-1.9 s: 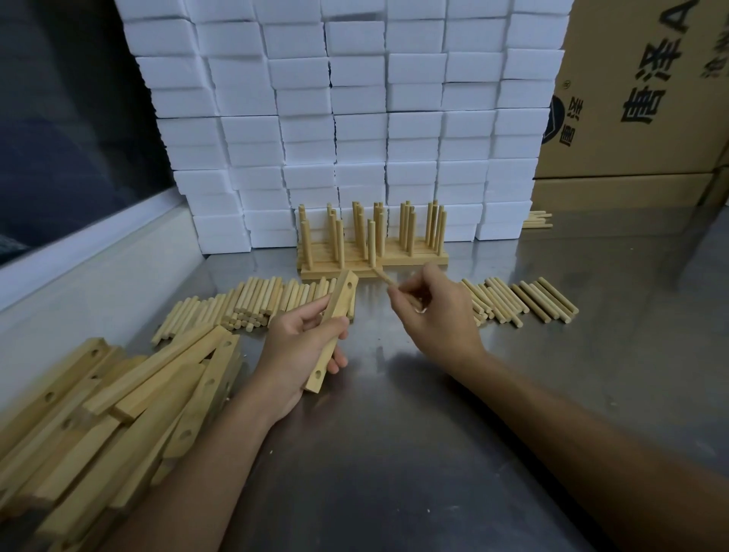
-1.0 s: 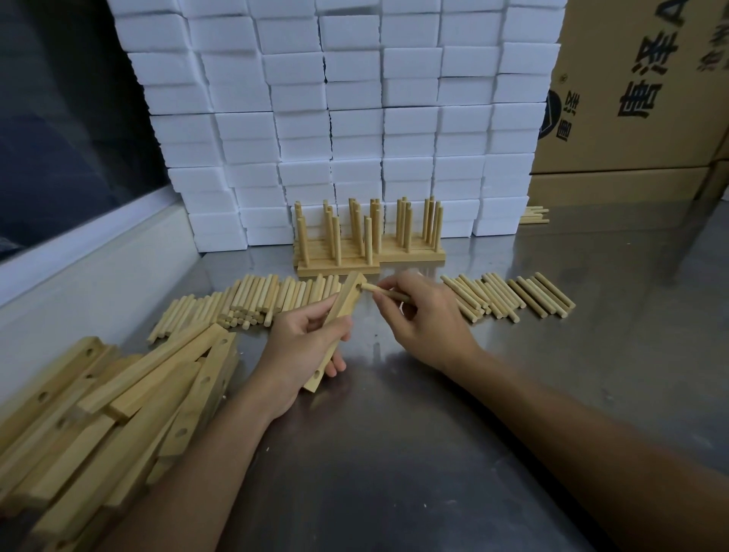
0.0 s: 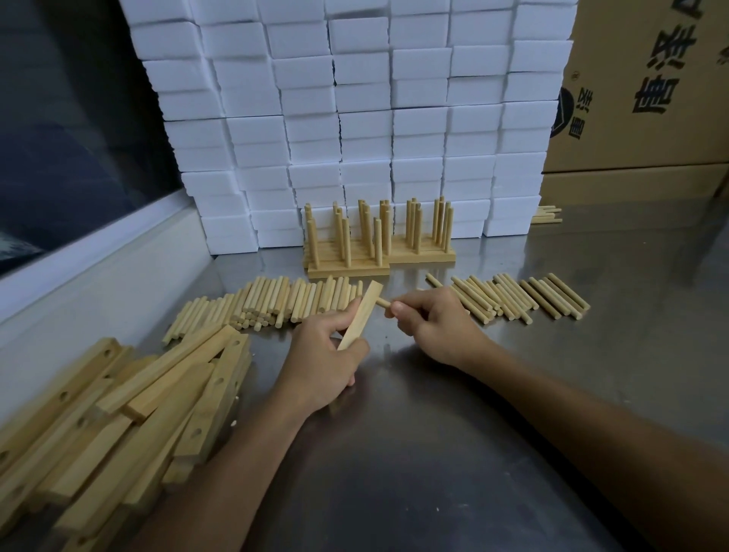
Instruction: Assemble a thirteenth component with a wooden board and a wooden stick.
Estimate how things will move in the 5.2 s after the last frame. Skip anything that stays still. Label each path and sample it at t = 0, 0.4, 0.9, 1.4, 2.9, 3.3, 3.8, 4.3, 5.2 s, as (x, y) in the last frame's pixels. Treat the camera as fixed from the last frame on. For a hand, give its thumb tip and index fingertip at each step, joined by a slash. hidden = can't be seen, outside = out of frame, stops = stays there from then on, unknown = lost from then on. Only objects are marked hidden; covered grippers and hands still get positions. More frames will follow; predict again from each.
wooden board with three holes: (351, 332) (351, 336) (345, 339) (347, 342) (306, 321) (306, 321) (306, 321) (308, 321) (317, 318)
round wooden stick: (402, 310) (403, 311) (402, 313) (404, 313) (339, 258) (339, 261) (340, 263) (343, 262) (334, 247)
round wooden stick: hidden hidden hidden hidden (435, 311) (439, 294) (439, 271) (412, 264) (400, 283)
left hand: (358, 338)/(360, 292) (358, 339)/(361, 294) (357, 348)/(363, 301) (357, 351)/(371, 310) (311, 313)/(321, 301) (312, 313)/(325, 297) (313, 314)/(324, 294) (313, 314)/(323, 296) (326, 304)/(332, 289)
right hand: (392, 301)/(389, 320) (393, 302)/(394, 322) (389, 300)/(390, 315) (384, 302)/(385, 326) (429, 299)/(429, 298) (428, 288)/(428, 285) (423, 265)/(432, 270) (430, 287)/(417, 269) (400, 284)/(405, 295)

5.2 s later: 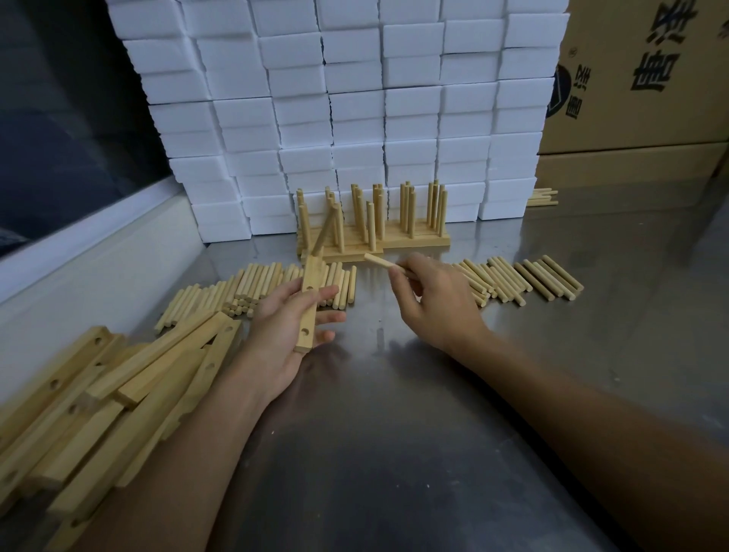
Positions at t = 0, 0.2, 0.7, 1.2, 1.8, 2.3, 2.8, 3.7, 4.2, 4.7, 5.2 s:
wooden board with three holes: (309, 303) (311, 301) (321, 293) (326, 293) (325, 294) (324, 296) (327, 298) (326, 296) (304, 295) stops
round wooden stick: (325, 231) (333, 229) (372, 247) (381, 262) (382, 269) (382, 268) (384, 266) (381, 263) (338, 244) (331, 240) (331, 237)
round wooden stick: (392, 266) (358, 286) (355, 297) (361, 300) (360, 303) (361, 304) (363, 305) (361, 300) (338, 277) (334, 272) (333, 270)
round wooden stick: (435, 275) (435, 275) (435, 275) (435, 275) (435, 275) (435, 275) (435, 275) (435, 275) (432, 273) (429, 272) (413, 291)
left hand: (318, 288)/(323, 274) (318, 290)/(327, 279) (330, 304)/(335, 286) (333, 311)/(330, 281) (330, 320)/(335, 285) (329, 320)/(335, 289) (334, 323)/(341, 292) (333, 313)/(335, 287) (314, 301)/(317, 288) (311, 297)/(319, 289) (308, 295)/(317, 287)
right hand: (392, 267)/(397, 279) (363, 288)/(367, 295) (353, 296)/(357, 304) (358, 299)/(378, 310) (352, 298)/(364, 324) (351, 293)/(357, 323) (353, 298)/(373, 325) (352, 285)/(358, 315) (373, 263)/(390, 297) (405, 289)/(424, 294) (409, 288)/(423, 291)

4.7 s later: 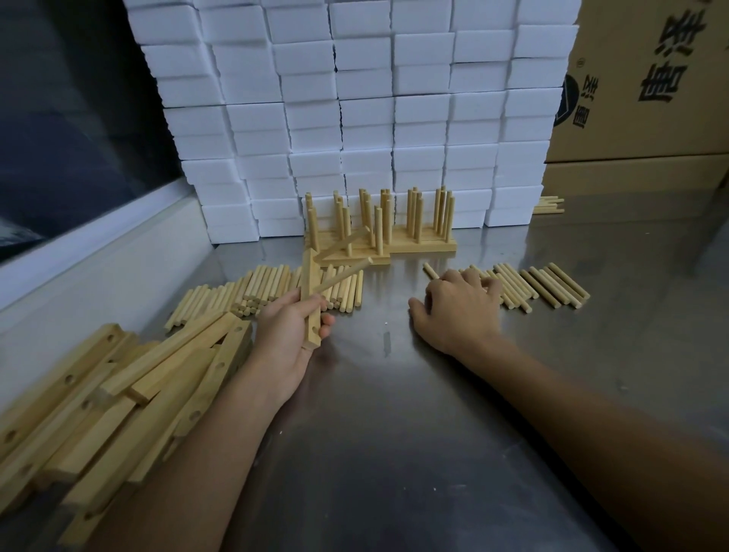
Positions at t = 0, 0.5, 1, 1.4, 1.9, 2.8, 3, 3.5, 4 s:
round wooden stick: (341, 244) (340, 240) (313, 225) (319, 229) (318, 229) (319, 228) (321, 224) (325, 226) (344, 230)
round wooden stick: (343, 275) (341, 273) (311, 260) (318, 260) (317, 259) (317, 260) (318, 258) (321, 258) (339, 267)
round wooden stick: (436, 278) (420, 296) (417, 279) (423, 289) (432, 262) (414, 288) (399, 277) (364, 294) (346, 317)
left hand: (319, 300)/(327, 292) (317, 297)/(325, 290) (303, 286)/(317, 284) (306, 289)/(319, 286) (304, 290)/(318, 289) (305, 290)/(319, 286) (307, 286)/(321, 287) (306, 282)/(325, 289) (312, 285)/(326, 280)
right hand: (412, 294)/(430, 299) (415, 292)/(429, 296) (413, 274)/(421, 288) (400, 277)/(426, 304) (416, 263)/(428, 274) (385, 288)/(419, 300) (383, 278)/(394, 286) (355, 292)/(355, 293) (336, 316)/(337, 318)

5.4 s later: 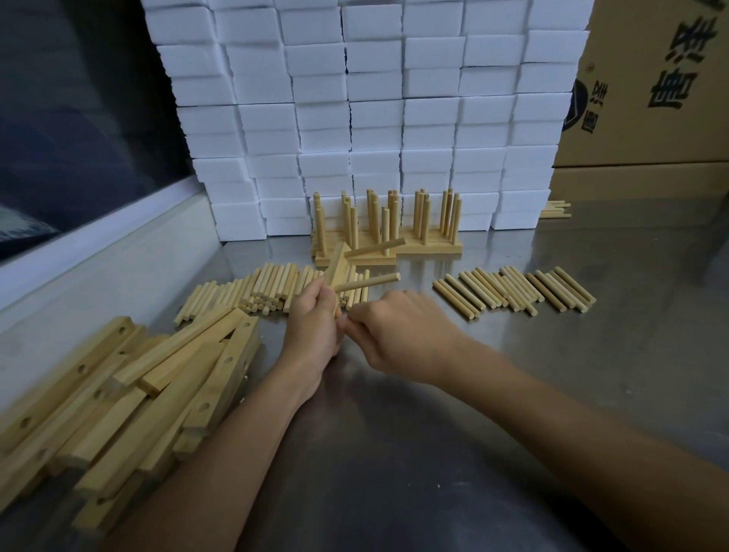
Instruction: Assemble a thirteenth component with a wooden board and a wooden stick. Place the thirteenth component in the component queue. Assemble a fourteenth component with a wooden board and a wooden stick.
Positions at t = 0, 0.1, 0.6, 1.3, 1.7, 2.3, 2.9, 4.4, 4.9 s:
wooden board with three holes: (331, 287) (331, 287) (331, 287) (333, 291) (332, 289) (407, 274) (429, 253) stops
round wooden stick: (375, 247) (376, 248) (375, 248) (328, 229) (311, 233) (368, 238) (399, 229) (398, 222) (398, 222)
round wooden stick: (368, 282) (368, 284) (371, 285) (362, 257) (356, 251) (412, 236) (432, 223) stops
round wooden stick: (367, 322) (367, 322) (369, 322) (395, 285) (395, 268) (454, 233) (467, 217) (459, 219) (459, 219)
left hand: (325, 285)/(325, 265) (325, 286)/(324, 266) (325, 285)/(324, 266) (338, 292)/(341, 287) (344, 296)/(343, 288) (321, 290)/(316, 278) (318, 298)/(320, 292) (322, 299)/(325, 298) (322, 301)/(329, 299)
right hand: (338, 316)/(359, 332) (339, 318)/(359, 337) (347, 311)/(365, 341) (377, 284)/(383, 295) (368, 306)/(370, 311) (442, 271)/(438, 271) (476, 246)/(470, 249) (434, 266)/(442, 266) (436, 291)/(444, 298)

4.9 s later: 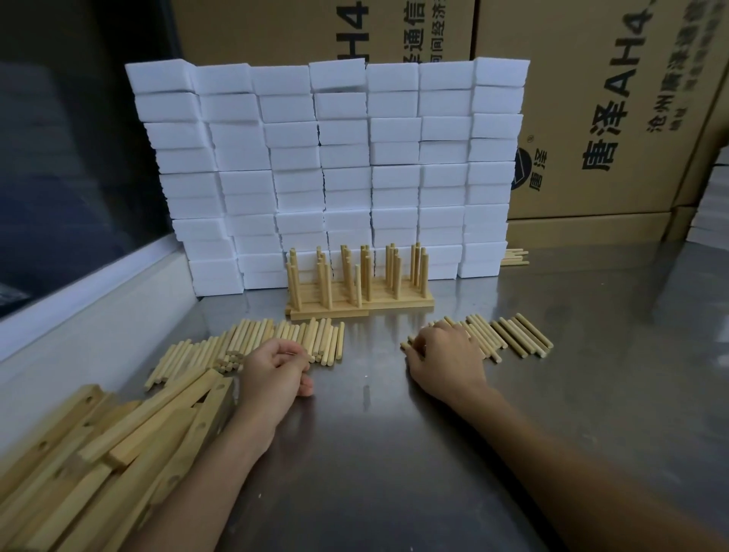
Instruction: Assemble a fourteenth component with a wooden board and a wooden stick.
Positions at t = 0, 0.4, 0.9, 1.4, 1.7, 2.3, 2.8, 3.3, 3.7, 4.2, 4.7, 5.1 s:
wooden board with three holes: (199, 438) (199, 443) (199, 449) (267, 387) (314, 374) (330, 366) (324, 357) (305, 386) (308, 384) (306, 378) stops
round wooden stick: (421, 357) (414, 344) (412, 341) (406, 332) (379, 332) (369, 326) (363, 321) (364, 338) (367, 324) (356, 331) (358, 347) (360, 355)
left hand: (297, 357)/(304, 355) (288, 356)/(280, 353) (240, 410)/(214, 375) (295, 330)/(292, 320) (313, 319)/(324, 309) (339, 320)/(350, 316) (329, 326)/(353, 315) (329, 324)/(337, 354) (330, 331)/(337, 356) (322, 331)/(333, 338) (330, 339)/(321, 368) (329, 343)/(318, 364)
right hand: (407, 342)/(416, 349) (403, 334)/(408, 337) (401, 334)/(405, 337) (400, 328)/(394, 318) (357, 321)/(359, 332) (342, 319)/(340, 319) (356, 306)/(336, 316) (350, 322)/(352, 347) (365, 305)/(369, 322) (358, 323)/(363, 330) (344, 343)/(350, 342) (346, 346)/(351, 360)

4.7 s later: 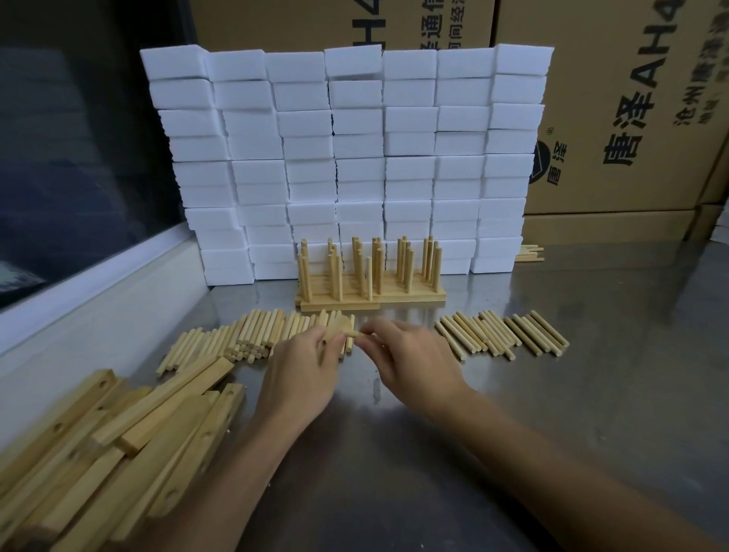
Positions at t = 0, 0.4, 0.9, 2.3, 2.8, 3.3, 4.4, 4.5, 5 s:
wooden board with three holes: (313, 364) (317, 366) (319, 364) (319, 371) (323, 371) (333, 360) (304, 351) (304, 352) (308, 356)
round wooden stick: (374, 339) (375, 346) (375, 349) (377, 362) (382, 361) (393, 333) (304, 281) (307, 282) (316, 286)
round wooden stick: (443, 350) (443, 350) (443, 350) (443, 350) (443, 350) hidden (416, 334) (413, 327) (383, 331)
left hand: (341, 331)/(331, 360) (340, 335)/(329, 356) (344, 336)/(331, 353) (349, 345)/(336, 359) (353, 346)/(344, 360) (347, 336)/(347, 309) (299, 325)/(317, 329) (300, 325)/(318, 329) (320, 336)/(326, 332)
right hand: (356, 335)/(362, 335) (357, 339)/(363, 353) (353, 343)/(369, 362) (367, 340)/(370, 375) (372, 339)/(366, 368) (382, 308)/(374, 332) (412, 332)/(409, 323) (408, 328)/(402, 314) (367, 322)/(370, 329)

